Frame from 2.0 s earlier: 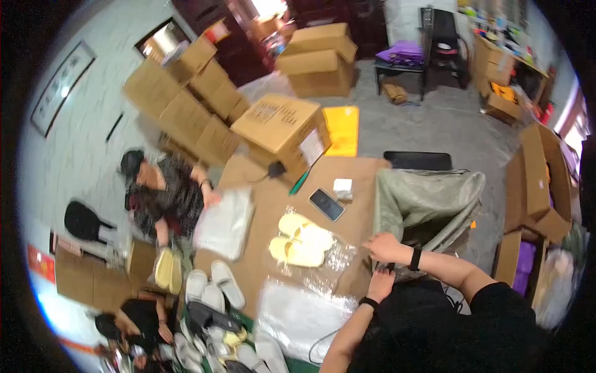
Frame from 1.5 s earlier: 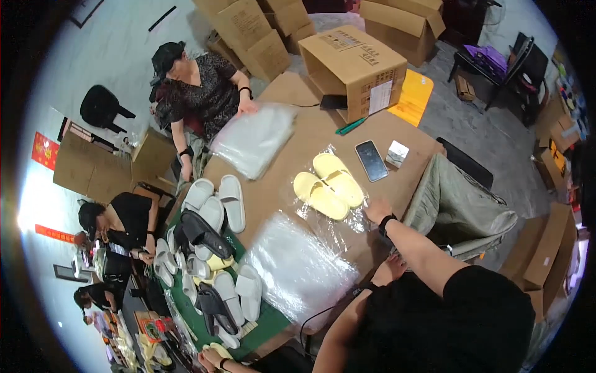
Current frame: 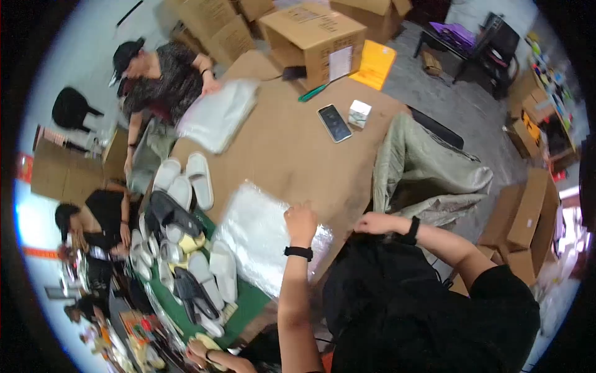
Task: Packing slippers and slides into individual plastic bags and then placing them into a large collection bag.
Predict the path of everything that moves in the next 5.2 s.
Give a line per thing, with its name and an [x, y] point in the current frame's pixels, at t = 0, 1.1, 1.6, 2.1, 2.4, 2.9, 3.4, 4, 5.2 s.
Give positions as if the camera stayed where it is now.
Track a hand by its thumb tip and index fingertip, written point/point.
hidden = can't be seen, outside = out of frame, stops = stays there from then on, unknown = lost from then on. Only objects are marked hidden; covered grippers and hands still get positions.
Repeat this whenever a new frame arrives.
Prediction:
pair of black slides: [194, 297] [194, 297] [194, 297] [192, 295] [182, 288] [220, 262] [241, 265] [278, 248] [279, 242]
left hand: [311, 213]/[307, 203] [282, 287]/[274, 283] [241, 282]/[232, 282] [203, 285]/[202, 283] [193, 274]/[193, 274] [236, 253]/[236, 245] [250, 280]/[231, 277] [280, 266]/[277, 262] [289, 262]/[281, 258]
right hand: [357, 229]/[357, 228] [314, 263]/[310, 259] [293, 258]/[291, 253] [318, 254]/[312, 250] [317, 257]/[313, 249] [269, 269]/[254, 247] [273, 258]/[253, 239] [297, 231]/[290, 225] [292, 220]/[287, 210]

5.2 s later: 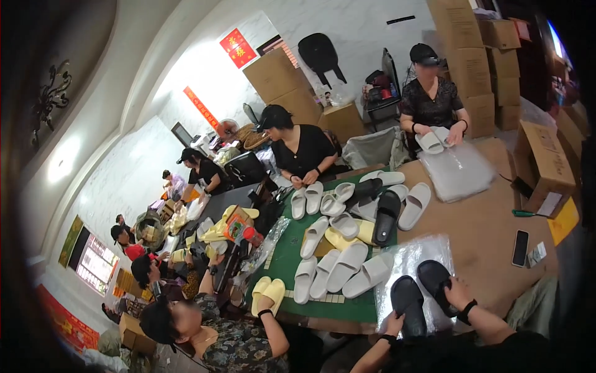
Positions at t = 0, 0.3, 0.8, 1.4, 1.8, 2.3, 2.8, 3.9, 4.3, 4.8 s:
pair of black slides: [424, 296] [424, 296] [433, 296] [447, 285] [457, 283] [461, 286] [464, 304] [462, 327] [467, 311] [474, 297]
clear plastic bag: [414, 278] [414, 278] [422, 284] [410, 280] [416, 275] [424, 275] [430, 275] [443, 272] [437, 272] [435, 274]
left hand: [406, 314]/[404, 307] [396, 320]/[377, 315] [397, 316]/[377, 314] [392, 308]/[381, 307] [404, 302]/[398, 298] [422, 324]/[422, 313] [420, 327]/[423, 312] [426, 300]/[426, 297] [431, 299]/[431, 298] [436, 292]/[436, 290]
right hand: [445, 290]/[448, 281] [422, 315]/[421, 307] [425, 307]/[430, 298] [447, 295]/[454, 287] [457, 293]/[465, 283] [463, 294]/[469, 286] [470, 303]/[467, 300] [470, 324]/[463, 323] [467, 313]/[470, 311] [465, 314]/[468, 308]

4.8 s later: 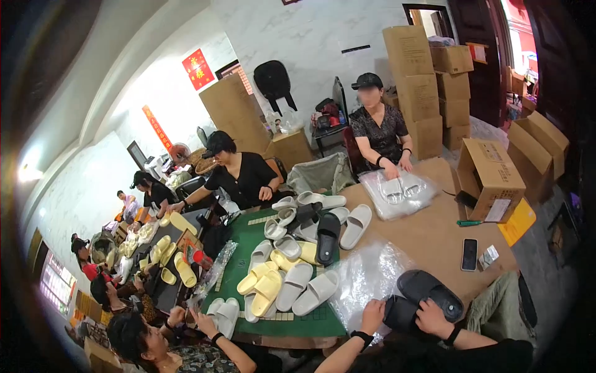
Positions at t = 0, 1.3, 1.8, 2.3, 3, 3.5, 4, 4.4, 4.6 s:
pair of black slides: [422, 303] [403, 282] [398, 282] [401, 292] [390, 303] [400, 280] [430, 234] stops
clear plastic bag: [372, 284] [389, 272] [394, 267] [400, 290] [388, 305] [400, 281] [432, 242] stops
left hand: [383, 303]/[383, 302] [407, 312]/[409, 306] [386, 302]/[373, 292] [392, 326]/[398, 319] [395, 319]/[405, 310] [344, 309]/[349, 305] [304, 301]/[307, 297] [313, 291]/[302, 286] [309, 290]/[296, 284]
right hand: [417, 320]/[420, 314] [405, 301]/[409, 296] [404, 294]/[408, 286] [394, 289]/[402, 273] [410, 313]/[403, 290] [428, 269]/[424, 263] [427, 291]/[427, 288] [441, 315]/[444, 315] [441, 320]/[445, 321]

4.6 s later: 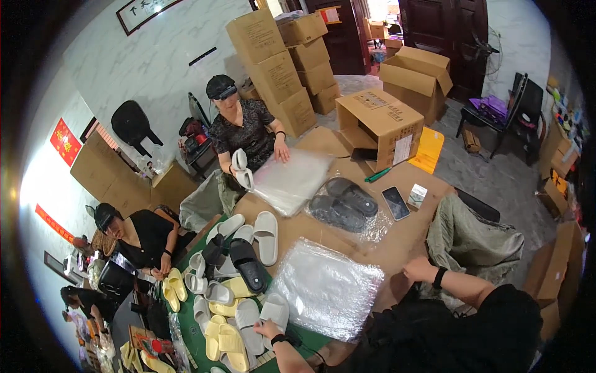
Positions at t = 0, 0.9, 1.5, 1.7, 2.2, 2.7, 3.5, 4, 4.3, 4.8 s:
pair of light grey slides: [262, 321] [263, 315] [329, 290] [333, 287] [339, 285] [336, 286] [386, 295] [384, 300] [387, 299] [384, 294]
clear plastic bag: [326, 289] [326, 289] [326, 289] [326, 289] [326, 289] [320, 291] [320, 292] [317, 296] [318, 294] [316, 302]
left hand: [267, 319]/[251, 321] [267, 319]/[260, 317] [319, 299]/[320, 291] [334, 293]/[337, 285] [352, 323]/[352, 319] [360, 327]/[358, 321] [352, 314]/[348, 311] [349, 315]/[345, 313] [350, 316]/[347, 310] [347, 307]/[328, 304]
right hand: [407, 273]/[411, 271] [399, 278]/[399, 273] [350, 291]/[342, 269] [350, 272]/[342, 257] [351, 271]/[345, 261] [337, 301]/[332, 288] [395, 289]/[386, 286] [389, 291]/[381, 292] [391, 290]/[383, 292] [387, 284]/[380, 287]

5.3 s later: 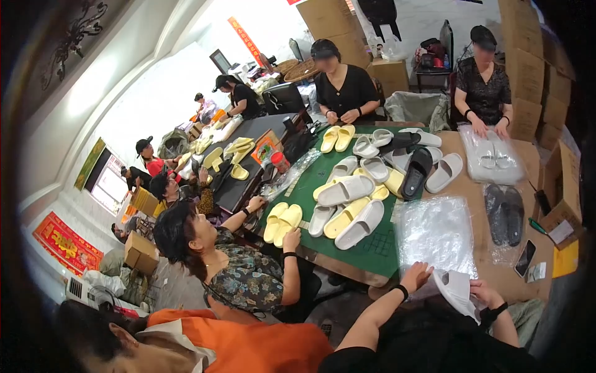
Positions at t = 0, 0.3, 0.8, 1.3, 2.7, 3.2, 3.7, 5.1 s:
pair of light grey slides: [456, 293] [460, 293] [453, 278] [465, 267] [470, 262] [458, 267] [458, 263] [460, 280]
left hand: [426, 276]/[430, 268] [424, 276]/[427, 271] [435, 251]/[437, 248] [426, 240]/[425, 239] [431, 247]/[433, 239] [442, 247]/[444, 237] [442, 252]/[448, 240] [426, 235]/[422, 235]
right hand: [467, 291]/[462, 286] [472, 293]/[467, 289] [465, 284]/[462, 276] [458, 283]/[462, 275] [461, 283]/[465, 272] [451, 288]/[456, 273] [450, 279]/[458, 261] [464, 294]/[461, 281]

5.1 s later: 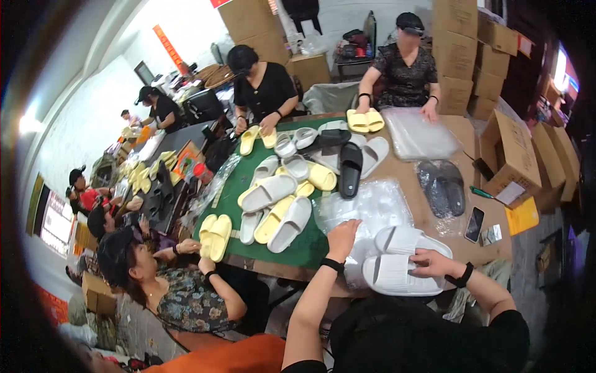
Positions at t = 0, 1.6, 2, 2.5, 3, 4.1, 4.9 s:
pair of light grey slides: [407, 261] [385, 245] [383, 227] [394, 219] [388, 251] [371, 238] [378, 246]
clear plastic bag: [371, 228] [374, 231] [381, 212] [388, 216] [388, 251] [375, 240] [380, 255]
left hand: [359, 224]/[355, 224] [384, 256]/[387, 244] [372, 256]/[372, 240] [371, 267]/[380, 256] [376, 248]/[382, 239] [348, 241]/[347, 227] [338, 255]/[341, 246]
right hand: [414, 274]/[408, 262] [385, 257]/[385, 243] [385, 241]/[392, 226] [386, 229]/[395, 215] [390, 237]/[389, 230] [423, 218]/[420, 213] [424, 207]/[420, 210]

